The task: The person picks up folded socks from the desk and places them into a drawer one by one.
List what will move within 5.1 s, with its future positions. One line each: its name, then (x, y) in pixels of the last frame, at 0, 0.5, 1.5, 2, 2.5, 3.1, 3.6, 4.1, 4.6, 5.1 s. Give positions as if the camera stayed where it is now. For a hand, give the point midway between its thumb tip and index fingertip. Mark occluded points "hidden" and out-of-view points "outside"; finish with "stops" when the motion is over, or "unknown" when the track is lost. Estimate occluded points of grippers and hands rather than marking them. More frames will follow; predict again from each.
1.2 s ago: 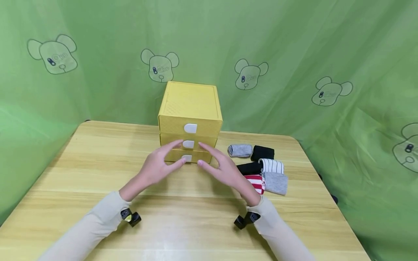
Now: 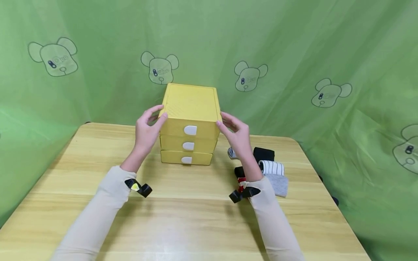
yellow drawer with white handle: (190, 130) (190, 131) (195, 130) (195, 130) (195, 130) (196, 130) (196, 131) (196, 138) (196, 145) (197, 148)
left hand: (176, 110) (177, 112) (182, 111) (185, 120) (197, 134) (204, 132) (204, 133) (204, 141) (204, 155) (205, 162)

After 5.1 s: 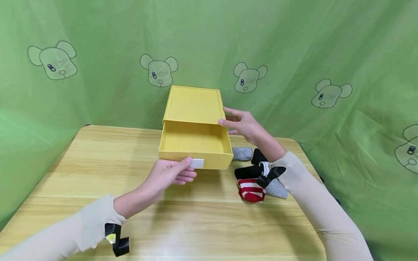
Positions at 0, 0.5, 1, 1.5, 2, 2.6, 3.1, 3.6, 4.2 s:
folded gray sock: (242, 154) (242, 154) (242, 154) (242, 154) (242, 154) (240, 153) (239, 154) (240, 154) (246, 125)
left hand: (204, 164) (204, 166) (197, 159) (175, 106) (178, 109) stops
right hand: (231, 115) (231, 115) (231, 115) (236, 114) (246, 140) (248, 149) (247, 152) (248, 152) (258, 124)

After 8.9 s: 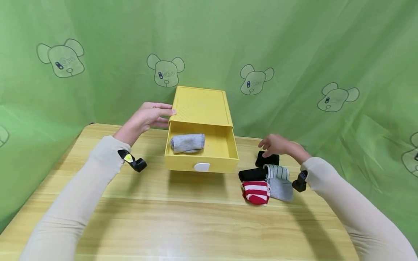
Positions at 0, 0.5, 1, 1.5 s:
right hand: (270, 151) (273, 157) stops

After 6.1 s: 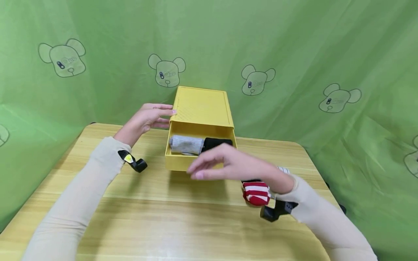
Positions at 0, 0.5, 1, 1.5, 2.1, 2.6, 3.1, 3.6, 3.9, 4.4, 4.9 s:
yellow drawer with white handle: (201, 154) (201, 154) (202, 155) (201, 152) (201, 143) (201, 136) stops
right hand: (204, 175) (205, 187) (211, 172) (210, 168) (210, 152) (210, 142) (210, 138) (210, 147) (211, 152) (209, 151) (209, 154)

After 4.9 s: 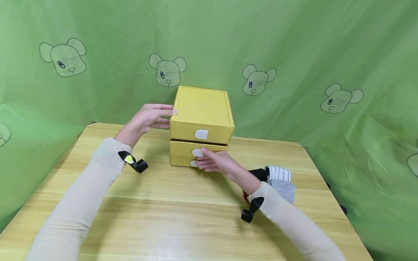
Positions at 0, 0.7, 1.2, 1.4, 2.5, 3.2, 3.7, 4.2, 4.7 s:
yellow drawer with white handle: (198, 152) (199, 162) (198, 166) stops
folded black sock: (259, 174) (259, 174) (259, 174) (259, 174) (259, 174) (255, 177) (254, 176) (252, 174) (250, 154)
right hand: (210, 154) (211, 174) (211, 184) (212, 195) (255, 166) (259, 173) (260, 174) (258, 169) (258, 149)

